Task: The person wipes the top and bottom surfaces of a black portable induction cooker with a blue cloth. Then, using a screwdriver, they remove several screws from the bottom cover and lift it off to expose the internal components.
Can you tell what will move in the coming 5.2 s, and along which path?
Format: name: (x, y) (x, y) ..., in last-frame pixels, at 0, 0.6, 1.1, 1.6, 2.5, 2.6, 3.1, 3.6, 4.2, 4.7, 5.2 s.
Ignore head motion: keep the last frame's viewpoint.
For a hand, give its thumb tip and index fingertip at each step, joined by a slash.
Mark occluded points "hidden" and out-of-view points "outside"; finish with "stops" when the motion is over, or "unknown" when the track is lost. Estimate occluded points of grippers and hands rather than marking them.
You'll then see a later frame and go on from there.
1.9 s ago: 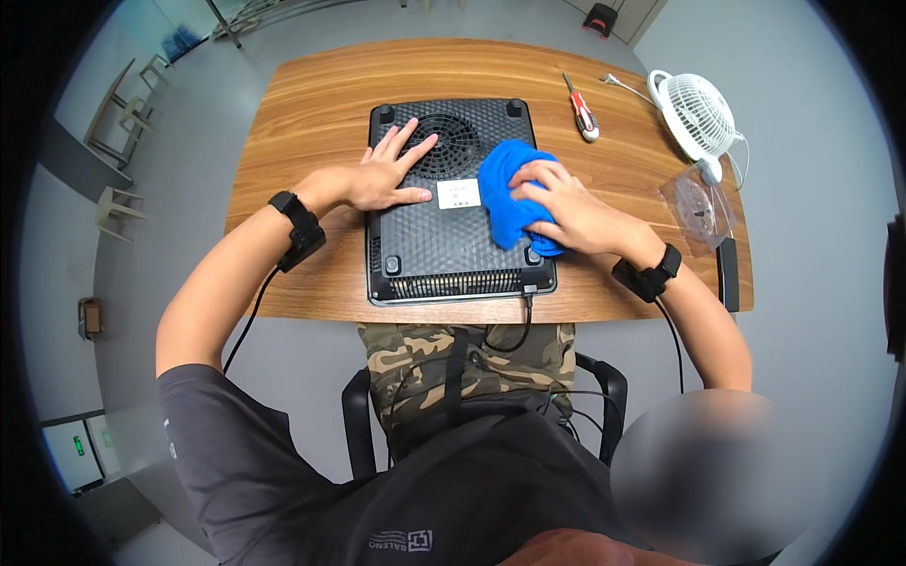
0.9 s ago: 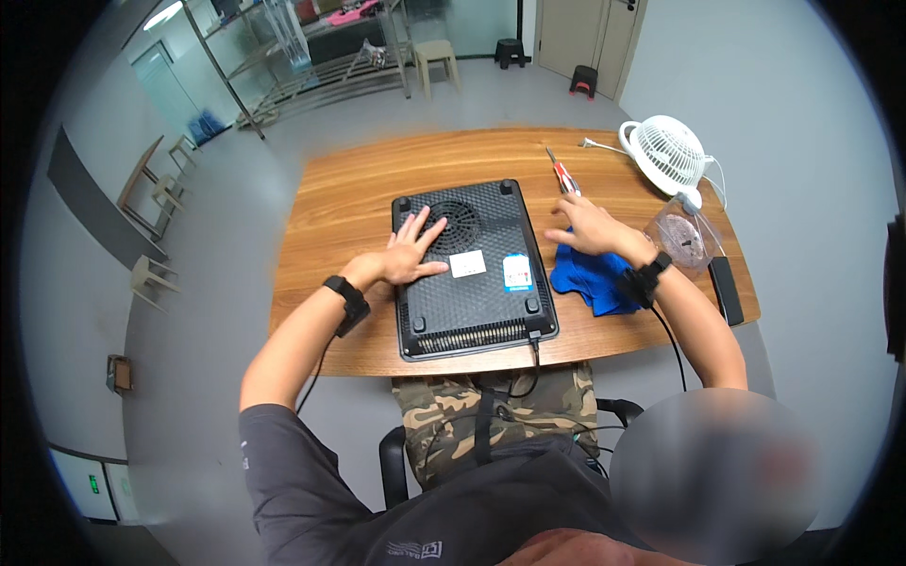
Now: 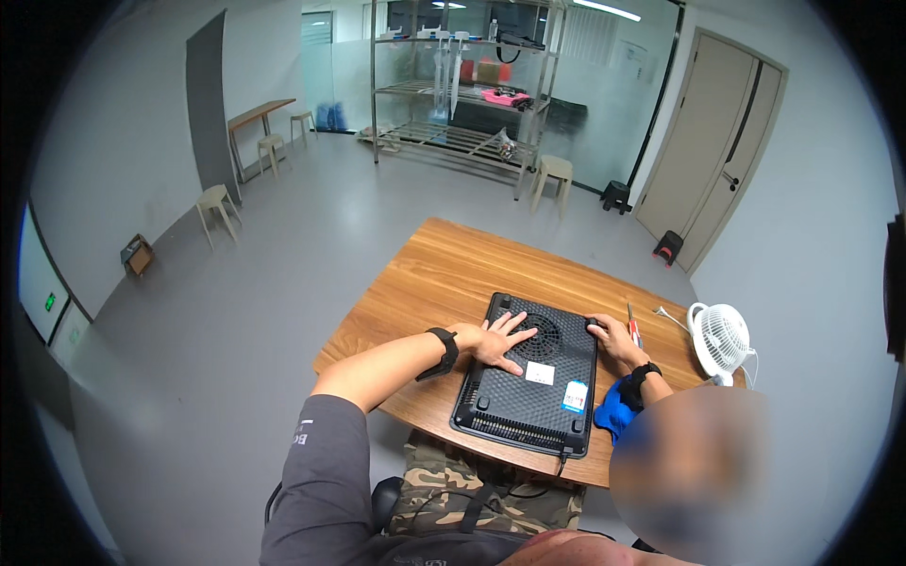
black induction cooker: (532, 374) (534, 371) (541, 364) (523, 353) (489, 324) (499, 330) (518, 345) (528, 365) (525, 363) (534, 371) (534, 371)
blue cloth: (614, 412) (614, 412) (614, 412) (614, 412) (631, 415) (633, 416) (628, 415) (628, 415) (625, 413) (575, 407) (578, 342)
right hand: (589, 326)/(586, 317) (591, 319)/(592, 311) (586, 281)/(591, 276) (568, 251)/(568, 246) (619, 427)/(630, 396) (617, 433)/(632, 398) (608, 438)/(626, 405) (610, 435)/(627, 400) (607, 424)/(627, 396) (569, 441)/(578, 405) (572, 352)/(578, 321)

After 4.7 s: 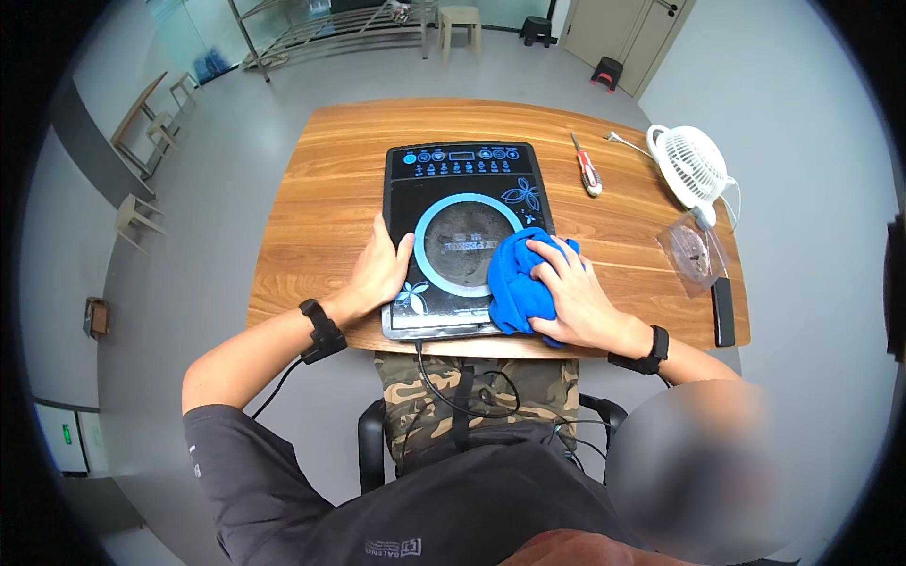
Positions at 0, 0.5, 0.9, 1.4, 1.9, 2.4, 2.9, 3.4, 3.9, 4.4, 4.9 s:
blue cloth: (529, 280) (505, 181) (496, 153) (467, 240) (484, 223) (423, 165) (402, 184) (409, 197) (407, 303) (422, 316) (555, 342)
left hand: (409, 236)/(383, 212) (413, 244)/(374, 219) (414, 244)/(377, 219) (413, 239)/(380, 214) (413, 242)/(389, 214) (421, 242)/(392, 212) (420, 238)/(389, 212) (406, 343)/(386, 265) (398, 341)/(366, 320) (390, 333)/(354, 320) (397, 341)/(354, 340)
right hand: (537, 318)/(536, 274) (515, 207)/(513, 168) (488, 157)/(499, 132) (473, 288)/(466, 240) (496, 250)/(483, 210) (414, 165)/(431, 141) (397, 193)/(401, 160) (395, 199)/(395, 166) (401, 323)/(380, 283) (416, 346)/(388, 307) (547, 364)/(522, 332)

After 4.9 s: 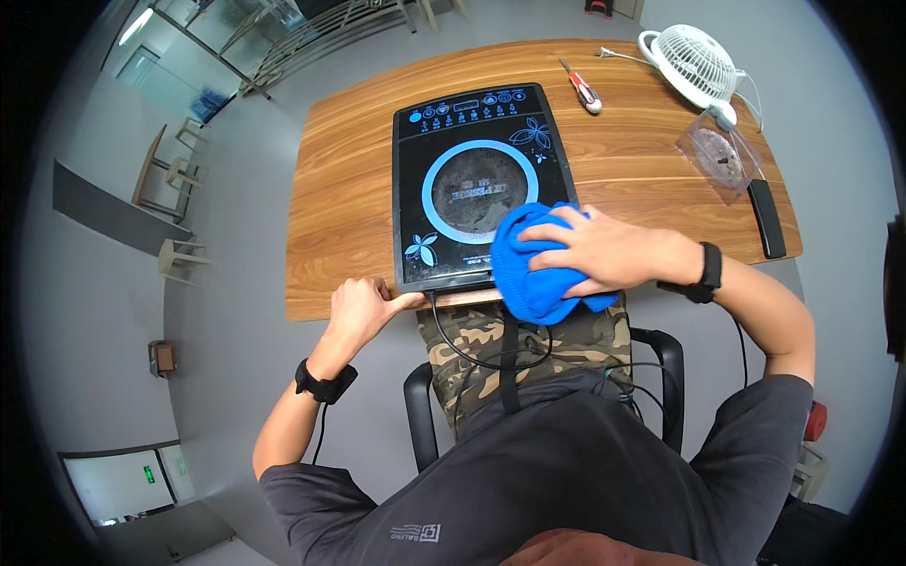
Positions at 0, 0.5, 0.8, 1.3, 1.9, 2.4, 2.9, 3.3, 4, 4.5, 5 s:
black induction cooker: (480, 184) (480, 184) (480, 184) (485, 186) (519, 163) (485, 150) (379, 173) (372, 189) (457, 177) (466, 174) (467, 171)
blue cloth: (546, 262) (643, 191) (643, 191) (646, 199) stops
left hand: (421, 300)/(381, 308) (393, 235)/(374, 235) (430, 218)/(410, 174) (437, 217)/(418, 178) (469, 208)/(453, 170) (460, 201)/(458, 170) (287, 148)/(340, 129) (313, 198)/(320, 192) (403, 194)/(385, 213) (414, 184)/(385, 215) (416, 180)/(389, 214)
right hand: (573, 296)/(538, 265) (644, 209)/(632, 176) (635, 205)/(629, 169) (558, 170)/(579, 200) (585, 121)/(603, 158) (483, 81)/(539, 105) (316, 133)/(356, 129) (428, 155)/(464, 151) (495, 179)/(528, 158) (499, 167)/(527, 153) (514, 152)/(540, 142)

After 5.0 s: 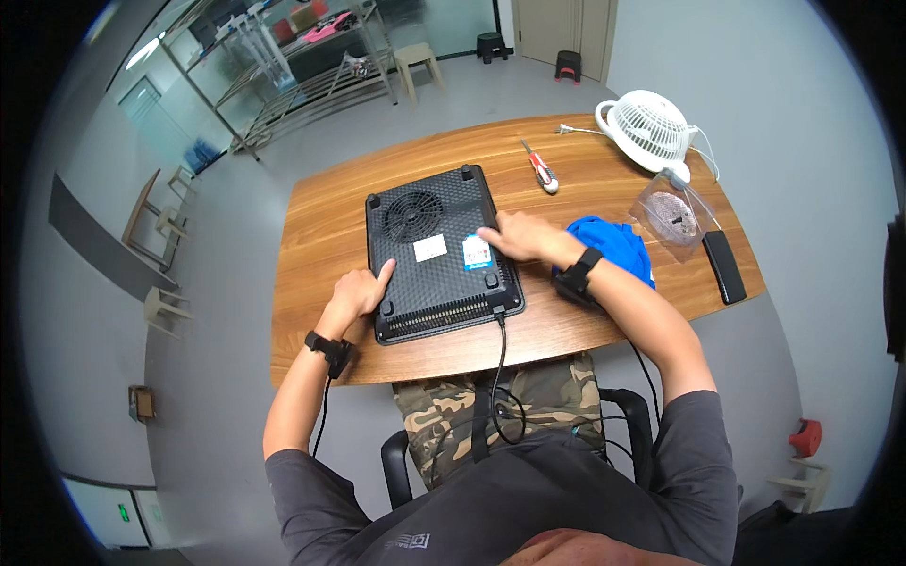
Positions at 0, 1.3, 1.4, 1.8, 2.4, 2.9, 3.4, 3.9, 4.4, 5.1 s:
red and white screwdriver: (541, 168) (533, 188) (531, 201) (528, 265) (523, 272) (520, 271) (524, 270) (525, 269) (527, 270) (513, 271)
right hand: (480, 234)/(505, 222) (544, 169)/(566, 166) (542, 181)/(565, 177) (533, 252)/(555, 241) (529, 256)/(548, 247) (519, 254)/(550, 246) (524, 253)/(560, 242) (526, 251)/(562, 242) (528, 251)/(565, 243) (495, 247)/(529, 231)

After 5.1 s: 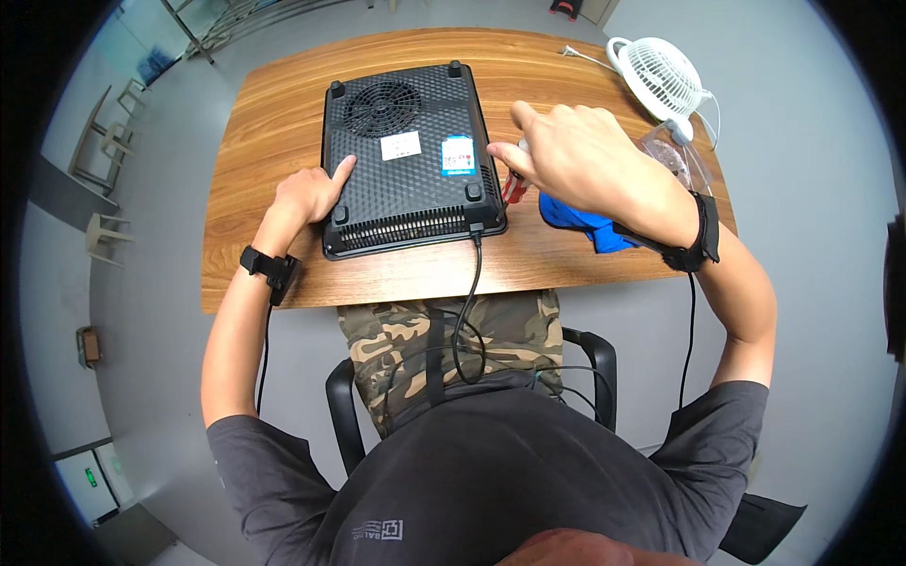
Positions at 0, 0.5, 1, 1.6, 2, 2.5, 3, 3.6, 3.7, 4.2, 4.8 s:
red and white screwdriver: (514, 184) (505, 182) (507, 174) (500, 164) (502, 167) (506, 165) (502, 164) (503, 156) (506, 164) (505, 160) (504, 170)
left hand: (354, 158)/(319, 190) (353, 158)/(316, 190) (347, 155)/(315, 168) (510, 202)/(504, 183) (509, 200)/(498, 172) (516, 207)/(496, 176) (523, 206)/(504, 181) (517, 203)/(502, 176) (519, 202)/(503, 176) (518, 205)/(493, 180) (528, 214)/(509, 181)
right hand: (495, 151)/(536, 141) (489, 175)/(501, 154) (501, 185)/(493, 157) (480, 167)/(530, 144) (503, 175)/(506, 149) (505, 176)/(512, 152) (493, 176)/(515, 146) (498, 167)/(519, 143) (505, 176)/(507, 146) (507, 171)/(519, 146) (514, 185)/(512, 154)

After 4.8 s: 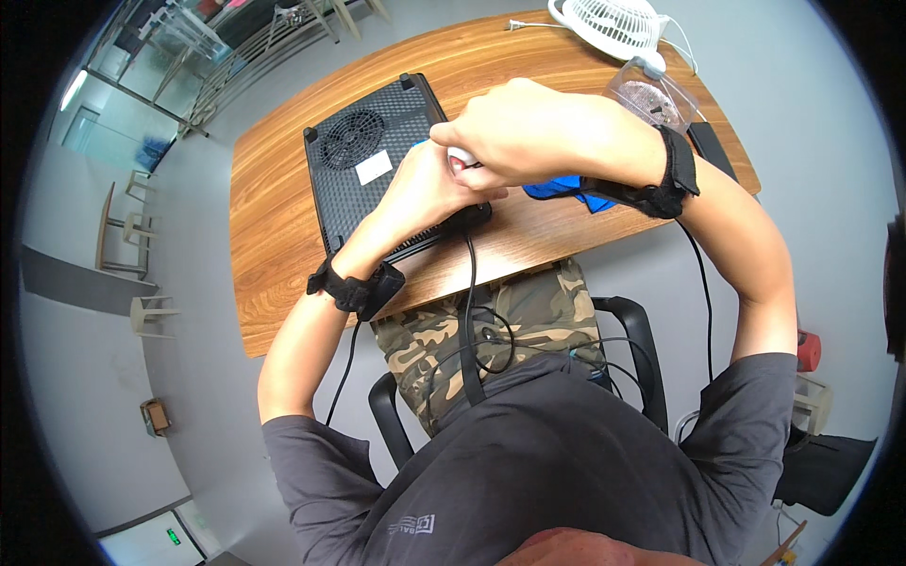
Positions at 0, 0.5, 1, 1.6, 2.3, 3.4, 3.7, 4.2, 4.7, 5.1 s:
red and white screwdriver: (460, 161) (458, 157) (456, 157) (461, 158) (456, 147) (293, 261) (298, 257) (297, 262) (307, 253) (296, 247)
left hand: (499, 195)/(475, 169) (483, 192)/(466, 168) (481, 188)/(466, 165) (484, 193)/(461, 175) (453, 212)/(447, 191) (302, 276)/(295, 272) (308, 276)/(296, 271) (310, 268)/(302, 261) (320, 271)/(315, 264) (323, 265)/(314, 248)
right hand: (468, 173)/(462, 144) (445, 163)/(461, 127) (459, 166)/(456, 137) (461, 171)/(463, 134) (434, 141)/(464, 102) (273, 258)/(292, 220) (277, 257)/(293, 221) (278, 266)/(291, 223) (273, 260)/(305, 226) (285, 257)/(283, 240)

